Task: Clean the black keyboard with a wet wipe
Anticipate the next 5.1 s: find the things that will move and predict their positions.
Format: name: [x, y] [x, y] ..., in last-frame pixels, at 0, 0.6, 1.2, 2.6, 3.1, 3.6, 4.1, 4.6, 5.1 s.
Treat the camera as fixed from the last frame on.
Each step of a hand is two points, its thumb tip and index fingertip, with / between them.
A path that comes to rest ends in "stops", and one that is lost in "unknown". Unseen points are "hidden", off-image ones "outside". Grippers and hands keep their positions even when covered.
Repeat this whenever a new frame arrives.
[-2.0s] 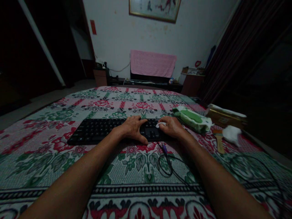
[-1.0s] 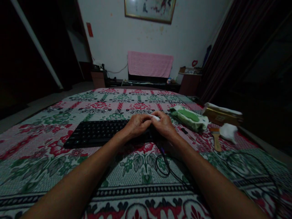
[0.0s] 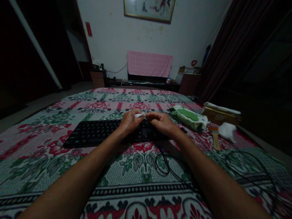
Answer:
white wet wipe: [140, 116] [145, 124] [149, 125] [150, 125] [148, 124] [146, 124] [148, 123] [144, 123] [140, 122]
left hand: [143, 119]/[142, 116] [144, 125]/[145, 126] [148, 126]/[149, 125] [147, 126]/[150, 124] [145, 125]/[148, 124] [143, 125]/[145, 124] [145, 125]/[147, 125] [141, 124]/[143, 124] [138, 124]/[141, 123]
right hand: [154, 122]/[145, 117] [156, 122]/[154, 120] [157, 140]/[152, 122] stops

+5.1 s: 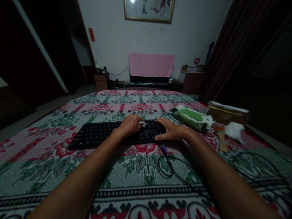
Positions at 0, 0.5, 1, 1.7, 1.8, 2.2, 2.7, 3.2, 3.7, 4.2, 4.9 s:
left hand: [140, 125]/[143, 124] [141, 127]/[144, 127] [139, 122]/[141, 121] [142, 127]/[146, 126] [141, 126]/[145, 124] [140, 124]/[145, 123] [141, 122]/[145, 123] [142, 123]/[143, 122] [134, 125]/[137, 125] [138, 125]/[141, 126] [135, 127]/[139, 127]

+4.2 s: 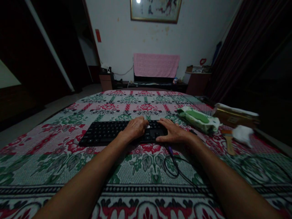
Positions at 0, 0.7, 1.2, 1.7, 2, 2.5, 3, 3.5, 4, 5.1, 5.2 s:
white wet wipe: [148, 127] [145, 127] [146, 126] [147, 128] [145, 127] [142, 126] [142, 127] [140, 127] [137, 126] stops
left hand: [145, 125]/[147, 126] [142, 127]/[145, 127] [142, 126]/[145, 126] [143, 127]/[146, 127] [142, 126]/[145, 127] [138, 126]/[142, 125] [137, 126]/[141, 125] [136, 126]/[140, 126] [133, 125]/[137, 125] [131, 126]/[134, 125] [132, 126]/[134, 125]
right hand: [158, 141]/[157, 123] [159, 142]/[157, 123] [157, 141]/[156, 122] [156, 141]/[155, 123] [156, 141]/[156, 123] [157, 142]/[155, 123] [157, 141]/[155, 123] [157, 141]/[155, 123] [157, 141]/[155, 123] [148, 144]/[148, 122] [149, 146]/[146, 122]

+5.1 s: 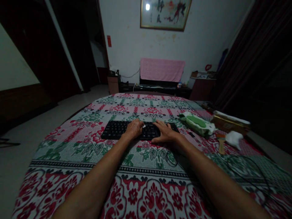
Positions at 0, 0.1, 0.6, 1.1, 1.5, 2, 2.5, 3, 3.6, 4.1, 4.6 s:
white wet wipe: [144, 126] [143, 126] [144, 126] [152, 131] [152, 132] [153, 133] [154, 133] [155, 133] [149, 130] [149, 130] [146, 129]
black keyboard: [141, 131] [141, 131] [141, 131] [147, 136] [148, 137] [150, 137] stops
left hand: [141, 126]/[143, 125] [141, 126]/[143, 125] [141, 126]/[143, 126] [149, 131]/[150, 130] [150, 131]/[151, 131] [150, 132]/[151, 131] [151, 133]/[153, 132] [151, 132]/[154, 132] [147, 131]/[150, 130] [146, 130]/[149, 130] [144, 129]/[147, 128]
right hand: [154, 141]/[154, 123] [154, 142]/[152, 124] [154, 142]/[149, 122] [164, 149]/[156, 127] [159, 127]/[160, 124] [163, 128]/[160, 128] stops

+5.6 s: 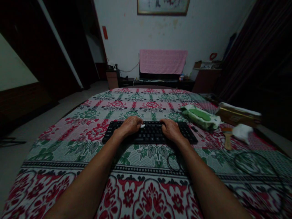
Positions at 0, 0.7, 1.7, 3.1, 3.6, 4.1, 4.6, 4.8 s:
white wet wipe: [142, 126] [147, 128] [147, 125] [142, 126] [141, 126] [141, 124] [148, 119] [150, 123]
left hand: [140, 125]/[142, 125] [144, 127]/[147, 127] [146, 126]/[148, 123] [138, 125]/[143, 125] [137, 126]/[140, 125] [138, 124]/[141, 124] [151, 118]/[150, 120] [151, 120]/[152, 121]
right hand: [164, 125]/[160, 122] [164, 126]/[160, 121] [164, 125]/[160, 122] [164, 125]/[160, 122] [164, 125]/[160, 121] [164, 124]/[160, 120] [152, 118]/[149, 115] [154, 116]/[151, 116]

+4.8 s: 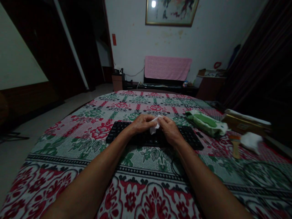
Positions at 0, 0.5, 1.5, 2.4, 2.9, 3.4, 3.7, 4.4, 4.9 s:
white wet wipe: [155, 125] [154, 127] [150, 129] [145, 129] stops
left hand: [157, 122]/[157, 123] [140, 124]/[141, 125] [138, 124]/[141, 124] [138, 124]/[141, 124] [139, 124]/[142, 124] [138, 124]/[143, 125] [138, 125]/[143, 125] [142, 142]/[142, 127] [141, 150]/[143, 123]
right hand: [160, 118]/[156, 118] [156, 127]/[153, 125] [154, 129]/[150, 130] [148, 130]/[145, 129] [151, 129]/[148, 129] stops

